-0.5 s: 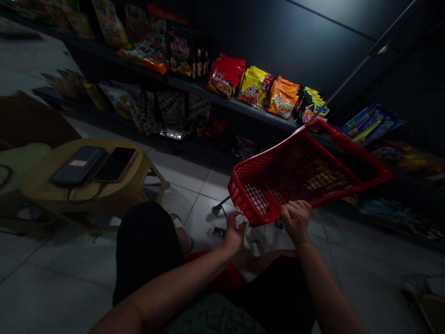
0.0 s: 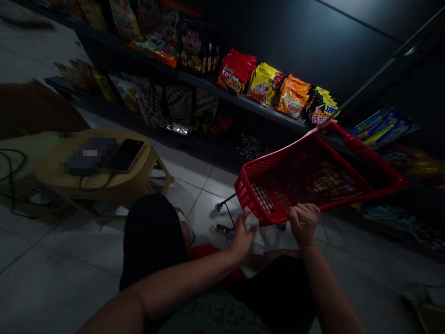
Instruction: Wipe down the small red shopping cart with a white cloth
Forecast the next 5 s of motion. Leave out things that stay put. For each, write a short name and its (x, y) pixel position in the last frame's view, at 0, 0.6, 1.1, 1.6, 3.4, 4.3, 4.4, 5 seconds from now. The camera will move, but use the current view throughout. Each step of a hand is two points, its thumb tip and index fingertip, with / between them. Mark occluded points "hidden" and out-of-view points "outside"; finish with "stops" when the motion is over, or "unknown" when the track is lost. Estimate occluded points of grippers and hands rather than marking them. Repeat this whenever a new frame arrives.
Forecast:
white cloth: (252, 225) (248, 221) (245, 212) (244, 210) (234, 192) (236, 189) (240, 186) (249, 210)
left hand: (255, 223)/(249, 211) (253, 225)/(251, 215) (248, 213)/(243, 204) (243, 201)/(238, 196) (241, 203)/(236, 196) (238, 187)/(234, 181) (241, 188)/(236, 181) (250, 212)/(245, 202)

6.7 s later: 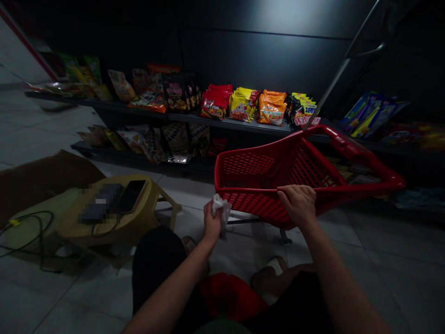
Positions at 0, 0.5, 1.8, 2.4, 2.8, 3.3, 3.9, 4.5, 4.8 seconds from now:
small red shopping cart: (286, 176) (281, 179) (267, 183) (274, 182) (274, 182) (275, 184) (270, 182) stops
white cloth: (221, 207) (211, 171) (229, 193) (275, 197) (222, 186) (268, 197) (254, 194) (239, 196) (258, 195)
left hand: (221, 205)/(217, 198) (211, 171)/(211, 165) (231, 197)/(230, 189) (266, 203)/(272, 193) (223, 191)/(220, 182) (259, 202)/(265, 192) (251, 198)/(251, 188) (235, 198)/(237, 189) (255, 199)/(255, 189)
right hand: (280, 193)/(279, 190) (274, 194)/(274, 195) (348, 193)/(348, 183) (342, 191)/(344, 197) (337, 192)/(339, 197) (343, 196)/(345, 202) (329, 195)/(328, 201) (339, 199)/(337, 204) (324, 196)/(324, 201)

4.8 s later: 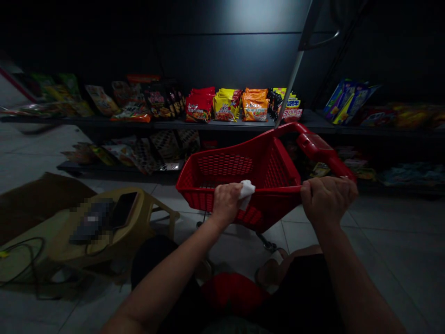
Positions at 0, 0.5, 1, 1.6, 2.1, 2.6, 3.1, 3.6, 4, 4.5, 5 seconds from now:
small red shopping cart: (254, 176) (254, 178) (255, 177) (257, 176) (258, 172) (259, 176) (264, 177) (268, 176) (268, 177) (272, 178) (272, 179)
white cloth: (246, 192) (247, 196) (219, 194) (262, 195) (250, 200) (267, 201) (220, 192) (233, 194) (193, 188) (230, 193) (251, 203)
left hand: (245, 196)/(243, 186) (240, 198)/(245, 188) (213, 196)/(215, 188) (260, 205)/(269, 194) (246, 205)/(254, 197) (264, 206)/(269, 197) (218, 197)/(217, 188) (227, 199)/(229, 190) (195, 191)/(191, 185) (226, 200)/(224, 190) (253, 211)/(242, 195)
right hand: (305, 184)/(307, 189) (317, 182)/(316, 187) (279, 190)/(279, 186) (283, 188)/(279, 178) (290, 189)/(285, 185) (290, 192)/(287, 188) (282, 191)/(283, 186) (290, 192)/(289, 186) (286, 193)/(288, 189) stops

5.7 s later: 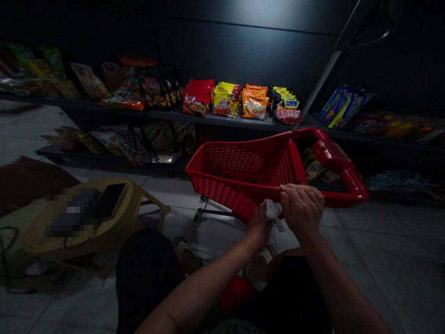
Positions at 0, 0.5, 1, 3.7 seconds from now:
small red shopping cart: (264, 178) (259, 177) (256, 176) (260, 176)
white cloth: (273, 212) (273, 213) (269, 215) (233, 215)
left hand: (273, 220)/(270, 202) (265, 220)/(271, 204) (259, 221)/(266, 207) (224, 201)/(222, 199)

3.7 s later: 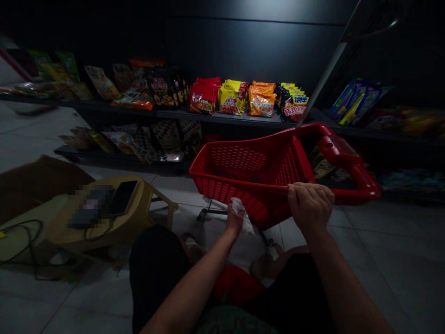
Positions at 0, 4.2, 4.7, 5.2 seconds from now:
white cloth: (241, 213) (271, 214) (276, 230) (264, 221)
left hand: (232, 200)/(229, 198) (272, 212)/(270, 205) (278, 217)/(275, 214) (268, 214)/(265, 215)
right hand: (290, 190)/(290, 189) (297, 193)/(296, 191) stops

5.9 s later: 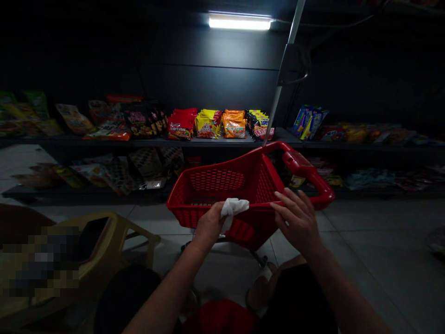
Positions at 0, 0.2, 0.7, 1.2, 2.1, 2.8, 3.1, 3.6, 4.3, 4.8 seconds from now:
small red shopping cart: (242, 193) (242, 193) (241, 192) (229, 214) (226, 225) (227, 223) (224, 225) stops
white cloth: (233, 210) (235, 207) (269, 204) (275, 229) (239, 172) (272, 203) (245, 178) (243, 175) (253, 186) (249, 195)
left hand: (227, 213)/(229, 202) (226, 213)/(229, 205) (261, 209)/(262, 210) (276, 218)/(275, 215) (245, 177)/(240, 169) (262, 206)/(266, 196) (246, 183)/(240, 174) (245, 183)/(241, 171) (255, 197)/(250, 184) (248, 201)/(246, 190)
right hand: (280, 209)/(274, 202) (309, 198)/(303, 193) (312, 192)/(308, 196) (331, 192)/(323, 199) (277, 213)/(287, 226) (291, 193)/(291, 193) (290, 191)/(290, 196) (291, 195)/(290, 198) stops

